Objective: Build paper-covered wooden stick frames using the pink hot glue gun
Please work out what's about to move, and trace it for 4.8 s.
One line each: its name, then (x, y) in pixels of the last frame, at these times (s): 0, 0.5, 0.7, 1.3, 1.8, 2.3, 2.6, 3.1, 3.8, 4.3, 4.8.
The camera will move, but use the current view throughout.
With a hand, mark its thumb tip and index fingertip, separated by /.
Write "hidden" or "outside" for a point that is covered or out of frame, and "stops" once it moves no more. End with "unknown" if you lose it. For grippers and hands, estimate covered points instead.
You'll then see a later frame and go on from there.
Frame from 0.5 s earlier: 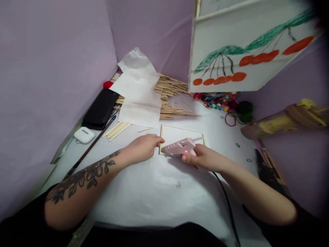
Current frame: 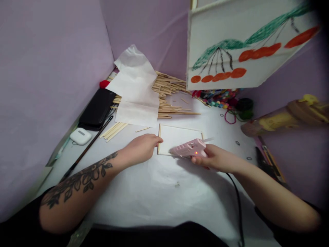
pink hot glue gun: (193, 149) (213, 152) (220, 153) (228, 149) (241, 138) (240, 138) (240, 138) (240, 139) (238, 139) (239, 138) (241, 138)
left hand: (155, 144)/(162, 142) (156, 142)/(162, 142) (157, 142)/(162, 142) (158, 143)/(161, 141) (181, 160)/(181, 162) (182, 155)/(183, 159) (184, 153)/(185, 158) (191, 156)/(192, 158) (197, 156)/(195, 158) (193, 154)/(194, 157) (197, 156)/(200, 155)
right hand: (190, 160)/(199, 164) (211, 163)/(214, 166) (218, 163)/(219, 165) (223, 156)/(228, 165) (236, 139)/(226, 141) (238, 140)/(226, 142) (237, 140)/(225, 142) (236, 141)/(225, 143) (234, 142)/(223, 143) (234, 141)/(223, 143) (236, 141)/(226, 142)

